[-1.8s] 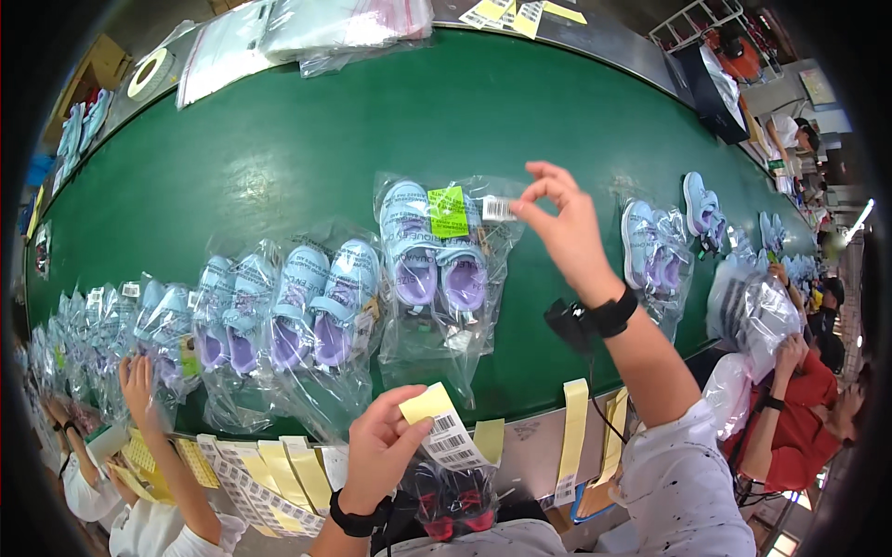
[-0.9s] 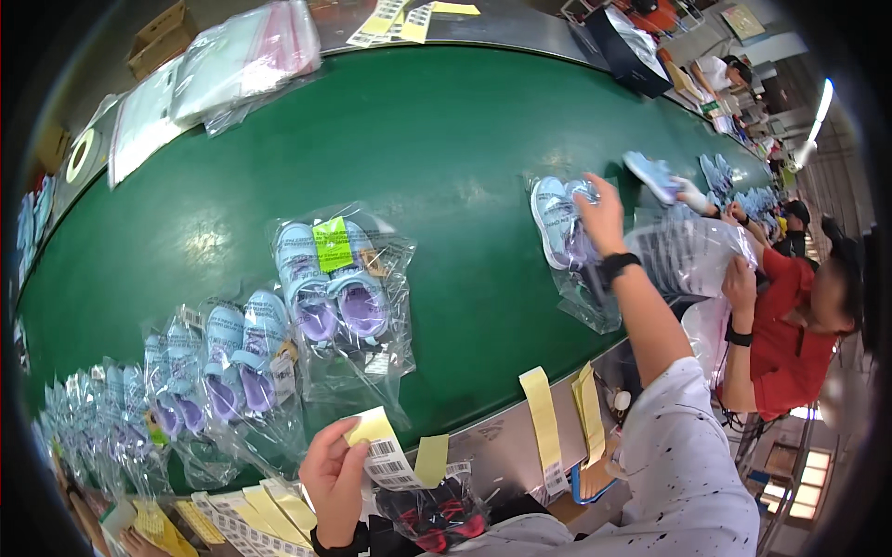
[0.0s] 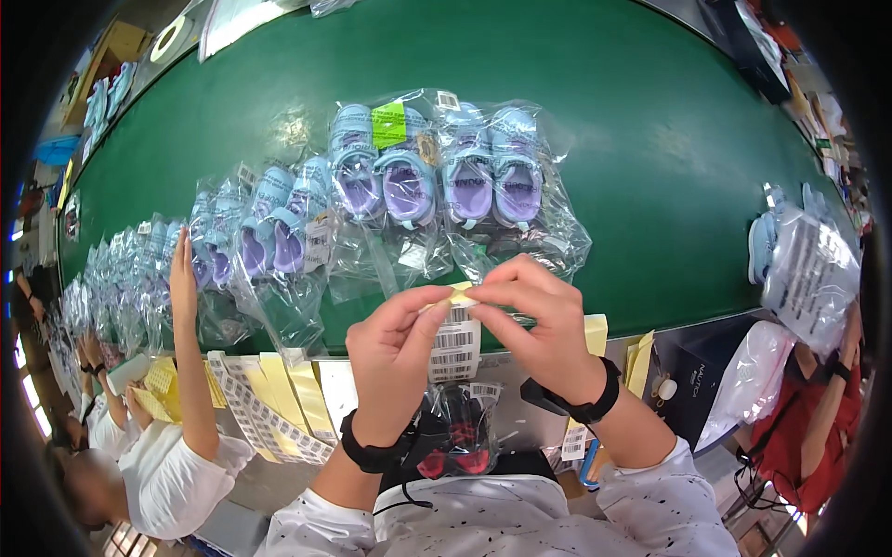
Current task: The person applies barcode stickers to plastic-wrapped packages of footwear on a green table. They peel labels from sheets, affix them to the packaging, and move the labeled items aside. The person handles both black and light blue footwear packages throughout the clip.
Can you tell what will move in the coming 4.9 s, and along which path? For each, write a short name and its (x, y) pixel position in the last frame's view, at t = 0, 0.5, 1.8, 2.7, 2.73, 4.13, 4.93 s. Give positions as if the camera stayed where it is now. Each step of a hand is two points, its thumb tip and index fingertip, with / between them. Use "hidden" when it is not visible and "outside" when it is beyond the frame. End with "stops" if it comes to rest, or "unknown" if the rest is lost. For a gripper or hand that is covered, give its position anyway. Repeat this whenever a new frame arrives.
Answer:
yellow barcode label strip: (454, 334) (478, 326) (494, 299) (559, 335) (562, 337) (578, 314) (595, 320)
white barcode sticker: (454, 312) (472, 298) (577, 133) stops
white barcode sticker: hidden hidden hidden (583, 323) (586, 323) (650, 147) (636, 143)
left hand: (440, 306)/(444, 287) (471, 325)/(466, 278) (480, 308)/(462, 256) (549, 341)/(548, 309) (553, 337)/(552, 307) (572, 317)/(563, 277) (587, 332)/(575, 288)
right hand: (475, 312)/(477, 292) (496, 303)/(503, 299) (610, 160)/(621, 133) (607, 258)/(611, 242) (596, 287)/(599, 272) (634, 147)/(631, 148) (652, 166)/(657, 172)

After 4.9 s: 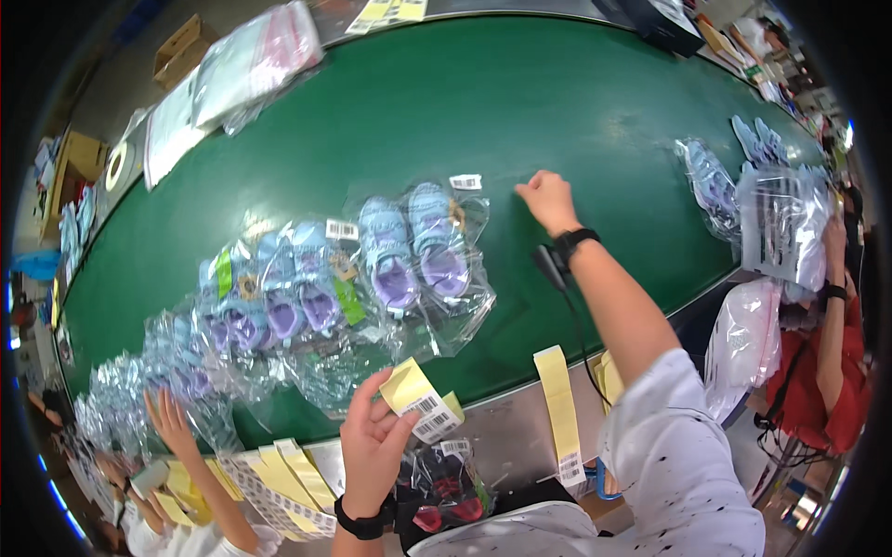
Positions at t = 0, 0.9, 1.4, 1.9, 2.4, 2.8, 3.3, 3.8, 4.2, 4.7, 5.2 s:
yellow barcode label strip: (421, 401) (457, 401) (427, 361) (418, 360) (454, 353) (474, 368) (470, 363) (474, 349) (493, 344) (524, 336) (541, 315)
bagged light blue shoes: hidden hidden (624, 186) (646, 185) (440, 241) stops
bagged light blue shoes: hidden hidden hidden (703, 162) (703, 162) (703, 162) (703, 162) (703, 162) (689, 170) (554, 202) (554, 202)
white barcode sticker: hidden hidden (443, 366) (660, 149) (567, 135) (515, 150) (552, 162) (519, 177) (493, 190) stops
white barcode sticker: hidden hidden hidden hidden hidden hidden hidden hidden hidden (543, 309) (562, 297)
left hand: (411, 416)/(389, 375) (452, 409)/(452, 386) (421, 376)/(404, 339) (407, 364)/(387, 330) (448, 360)/(430, 325) (463, 373)/(445, 338) (460, 367)/(441, 333) (465, 352)/(439, 315) (484, 348)/(473, 320) (517, 334)/(512, 312) (534, 338)/(515, 299)
right hand: (506, 190)/(518, 193) (475, 388)/(474, 381) (467, 355)/(469, 351) (660, 164)/(682, 145) (539, 189)/(569, 157) (505, 200)/(522, 162) (556, 164)/(556, 160) (532, 173)/(539, 162) (684, 200)/(682, 198) (568, 295)/(561, 276) (560, 317)/(565, 309)

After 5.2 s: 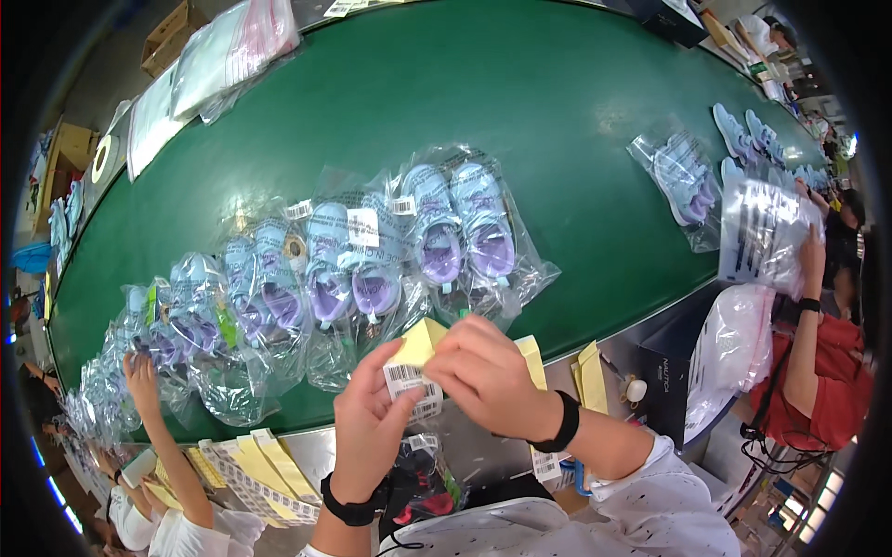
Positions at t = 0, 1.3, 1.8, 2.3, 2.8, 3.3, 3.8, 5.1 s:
yellow barcode label strip: (417, 369) (438, 338) (440, 331) (444, 330) (441, 330) (465, 348) (464, 364) (459, 351)
bagged light blue shoes: (683, 178) (683, 178) (683, 178) (683, 178) (679, 179) (512, 226) stops
white barcode sticker: (406, 373) (527, 85) (581, 108) (564, 131) (488, 123) stops
white barcode sticker: hidden hidden hidden hidden hidden hidden (476, 330) (614, 157)
left hand: (413, 390)/(396, 345) (436, 345)/(416, 303) (442, 348)/(420, 308) (447, 346)/(424, 305) (451, 351)/(443, 329) (489, 356)/(480, 340) (464, 360)/(455, 344) (444, 355)/(413, 313)
right hand: (433, 378)/(435, 371) (482, 158)/(497, 114) (543, 132)/(541, 133) (517, 154)/(528, 150) (684, 209)/(686, 203) (528, 283)/(516, 275) (491, 332)/(483, 327) (626, 166)/(627, 159)

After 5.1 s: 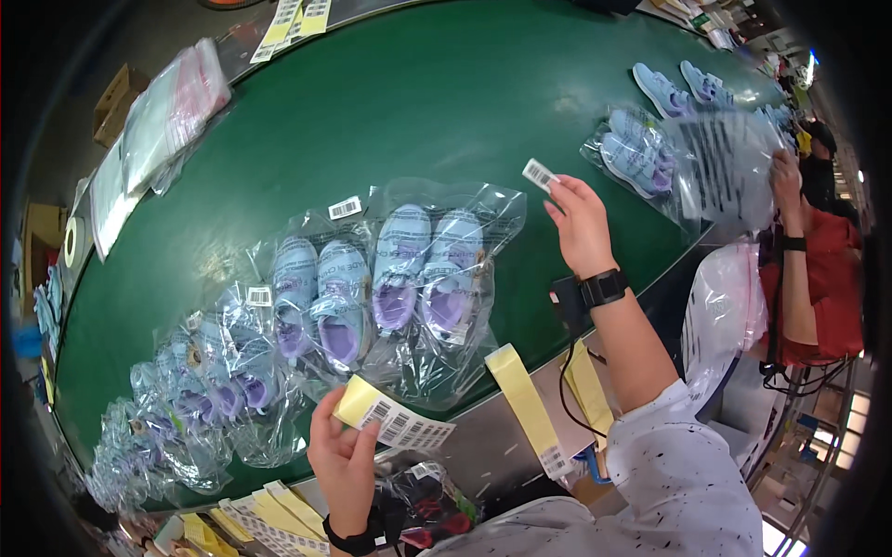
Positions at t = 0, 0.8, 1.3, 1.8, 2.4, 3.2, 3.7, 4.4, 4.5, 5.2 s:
yellow barcode label strip: (390, 418) (407, 414) (413, 412) (421, 415) (417, 410) (418, 390) (441, 390) (456, 386) (451, 385) (471, 363)
bagged light blue shoes: (637, 153) (630, 148) (530, 220) (458, 235) stops
white barcode sticker: (539, 174) (491, 209) hidden hidden hidden hidden hidden hidden hidden hidden
white barcode sticker: hidden hidden hidden hidden hidden (405, 383) (428, 378) (493, 337) (531, 205) (548, 151)
left hand: (375, 424)/(343, 389) (379, 421)/(325, 383) (392, 420)/(382, 397) (401, 416)/(396, 400) (402, 412)/(398, 396) (413, 394)/(400, 370) (435, 391)/(418, 363) (448, 386)/(422, 354) (443, 387)/(416, 354) (461, 367)/(431, 337)
right hand: (549, 186)/(551, 176) (597, 180)/(603, 169) (510, 246)/(504, 241) (437, 393)/(427, 378) (434, 394)/(431, 385) (428, 374)/(420, 356) (456, 371)/(449, 357) (511, 302)/(515, 295) (533, 216)/(535, 203) (543, 153)/(544, 147)

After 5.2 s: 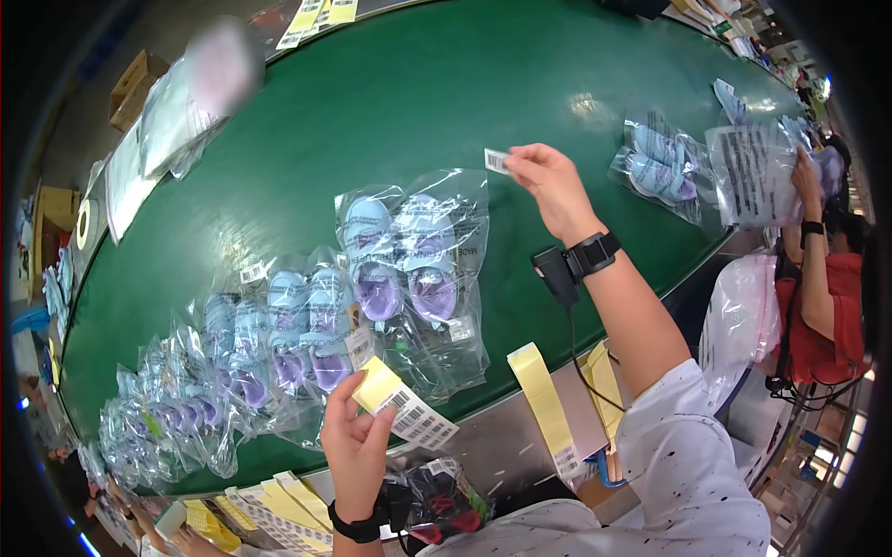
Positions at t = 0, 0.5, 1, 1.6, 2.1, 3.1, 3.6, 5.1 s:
yellow barcode label strip: (401, 405) (412, 407) (424, 396) (441, 405) (486, 426) (499, 397) (487, 390) (524, 353)
bagged light blue shoes: (659, 164) (659, 164) (639, 168) (495, 251) stops
bagged light blue shoes: hidden hidden hidden (701, 172) (701, 172) (701, 172) (701, 172) (653, 196)
white barcode sticker: (498, 162) (469, 203) stops
white barcode sticker: hidden hidden hidden hidden hidden (502, 371) (561, 212) (526, 216)
left hand: (389, 410)/(360, 375) (395, 410)/(361, 371) (414, 399)/(405, 378) (468, 430)/(466, 411) (478, 414)/(477, 397) (495, 394)/(481, 352) (481, 388)/(463, 349) (522, 349)/(517, 315)
right hand: (504, 161)/(508, 153) (509, 183)/(518, 157) (632, 197)/(624, 187) (482, 400)/(472, 394) (502, 403)/(497, 394) (513, 368)/(518, 361) (568, 212)/(562, 213) (640, 200)/(635, 194)

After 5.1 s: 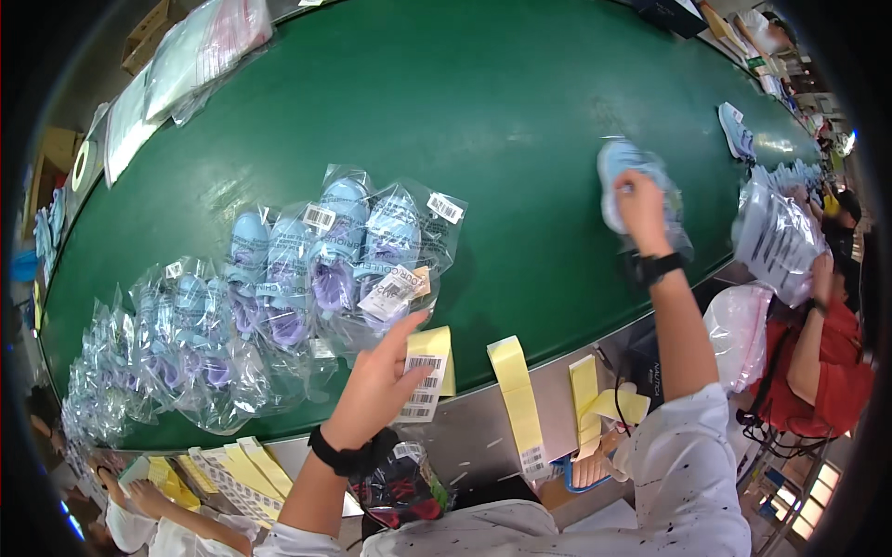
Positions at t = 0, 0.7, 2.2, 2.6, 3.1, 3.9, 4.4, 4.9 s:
yellow barcode label strip: (422, 373) (367, 420) (434, 370) (412, 374) (432, 388) (439, 354) (430, 339) (436, 336)
bagged light blue shoes: (634, 192) (438, 237) stops
bagged light blue shoes: hidden (699, 177) (699, 177) (687, 179) (499, 209) (506, 190) (518, 200) (519, 200)
white barcode sticker: (424, 363) (346, 386) (512, 186) (512, 186) hidden hidden hidden hidden
white barcode sticker: hidden hidden hidden hidden (425, 377) (575, 138) (616, 152) (623, 153)
left hand: (421, 368)/(420, 328) (354, 391)/(350, 377) (417, 381)/(378, 321) (390, 383)/(381, 354) (419, 387)/(417, 365) (443, 371)/(417, 326) (448, 356)/(420, 312) (452, 355)/(420, 311)
right hand: (619, 195)/(613, 187) (386, 399)/(383, 390) (563, 185)/(563, 175) (683, 198)/(683, 200) (468, 349)/(462, 331) (568, 159)/(580, 146) (599, 186)/(615, 164) (612, 189)/(624, 166)

